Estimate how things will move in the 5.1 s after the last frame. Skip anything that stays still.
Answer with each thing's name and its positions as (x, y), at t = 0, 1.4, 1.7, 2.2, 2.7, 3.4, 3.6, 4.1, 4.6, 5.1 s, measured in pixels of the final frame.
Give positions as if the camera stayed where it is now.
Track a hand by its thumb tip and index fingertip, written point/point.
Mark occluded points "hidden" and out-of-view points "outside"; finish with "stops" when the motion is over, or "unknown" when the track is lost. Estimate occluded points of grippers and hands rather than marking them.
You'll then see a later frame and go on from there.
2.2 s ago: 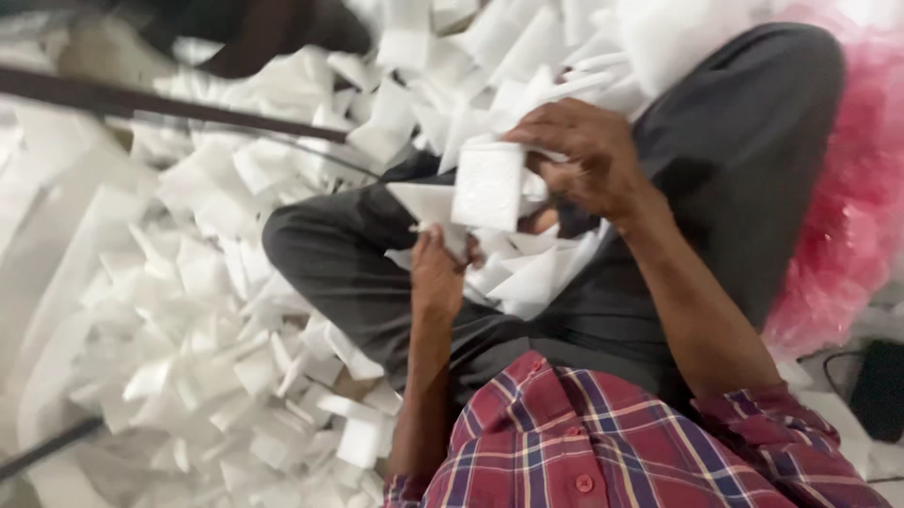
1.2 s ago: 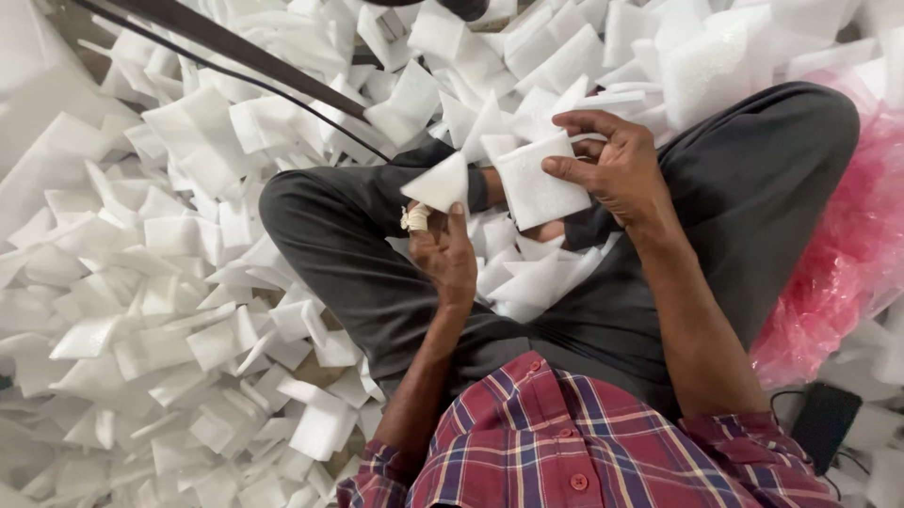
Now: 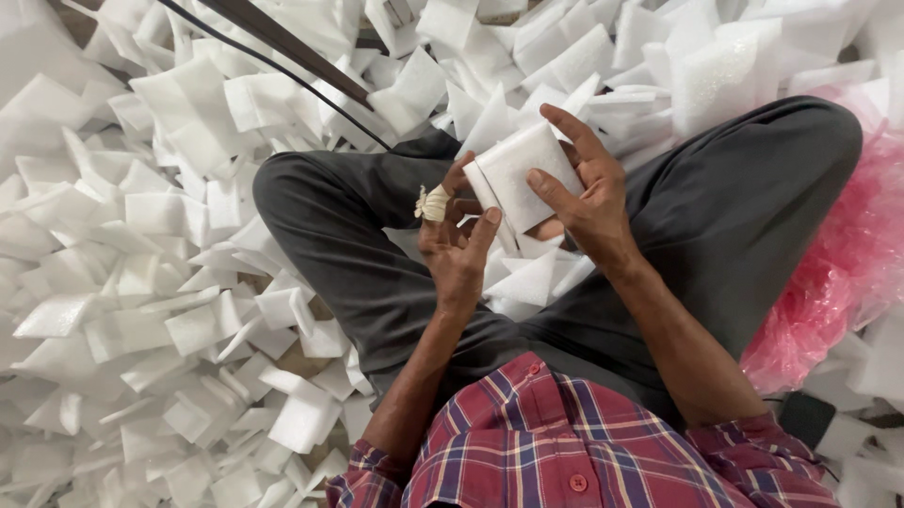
white square folded foam piece: (528, 175) (554, 150) (559, 37) (547, 26) (521, 165) (538, 176) (547, 174) (530, 196) (532, 190) (551, 191)
white triangular foam piece: (484, 198) (505, 154) (503, 44) (493, 115) (485, 169) (498, 184) (505, 181) (497, 185) (489, 190) (507, 186)
left hand: (497, 212)/(465, 166) (458, 161)/(485, 95) (402, 64)/outside (461, 54)/outside (451, 175)/(473, 124) (438, 192)/(485, 125) (446, 187)/(480, 133) (483, 196)/(494, 169) (491, 213)/(484, 162) (503, 208)/(496, 159)
right hand: (528, 174)/(545, 106) (554, 149)/(592, 91) (556, 32)/outside (535, 36)/outside (513, 163)/(543, 115) (543, 183)/(571, 123) (549, 182)/(580, 114) (536, 239)/(545, 199) (546, 217)/(580, 142) (561, 200)/(590, 139)

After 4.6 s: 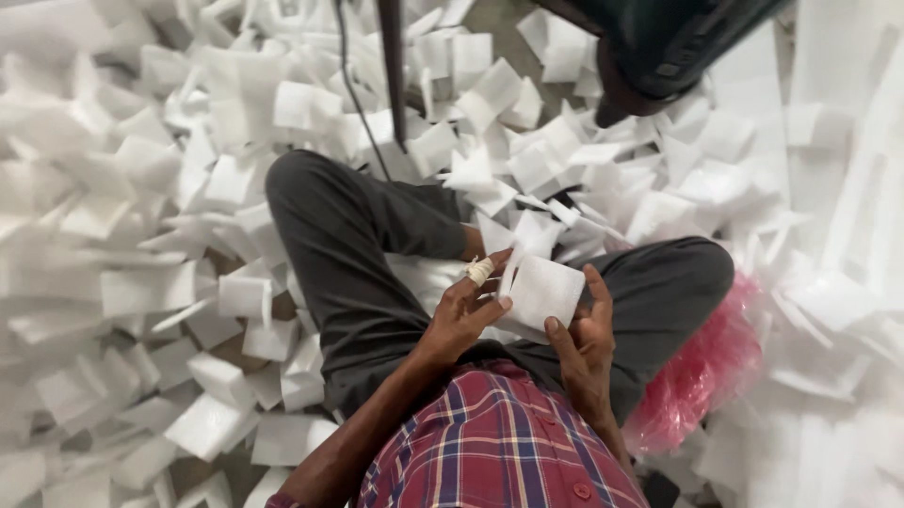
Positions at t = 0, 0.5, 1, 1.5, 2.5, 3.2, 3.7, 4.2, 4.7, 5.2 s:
white square folded foam piece: (545, 294) (562, 301) (563, 295) (624, 212) (546, 301) (540, 311) (551, 301) (611, 173) (554, 232) (543, 265)
white triangular foam piece: (507, 279) (526, 283) (530, 276) (522, 285) (508, 299) (502, 312) hidden hidden hidden (506, 266)
left hand: (507, 301)/(508, 254) (525, 302)/(527, 258) (526, 297)/(530, 262) (576, 195)/(582, 153) (509, 290)/(508, 275) (511, 298)/(503, 282) (517, 296)/(508, 289) (550, 223)/(537, 175) (505, 274)/(506, 252) (495, 259)/(502, 246)
right hand: (551, 321)/(591, 270) (565, 311)/(597, 271) (570, 299)/(594, 262) (642, 201)/(666, 163) (553, 297)/(565, 258) (546, 307)/(556, 268) (563, 292)/(573, 255) (602, 213)/(602, 207) (569, 275)/(569, 255) (580, 322)/(565, 302)

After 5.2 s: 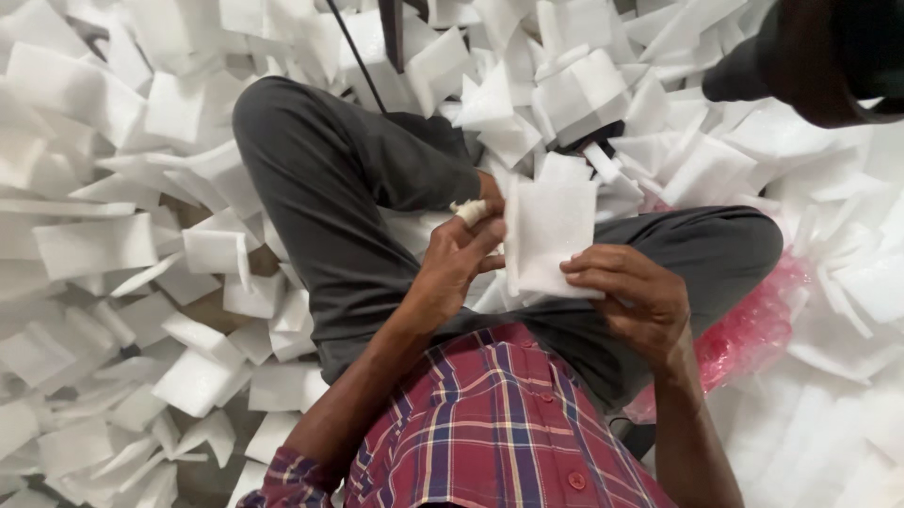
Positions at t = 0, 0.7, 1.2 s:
white square folded foam piece: (552, 236) (622, 244) (660, 168)
white triangular foam piece: (511, 236) (574, 225) (606, 149)
left hand: (500, 227)/(507, 211) (577, 212)/(584, 180) (607, 134)/(612, 107)
right hand: (589, 298)/(575, 278) (658, 218)/(673, 186) (697, 127)/(722, 93)

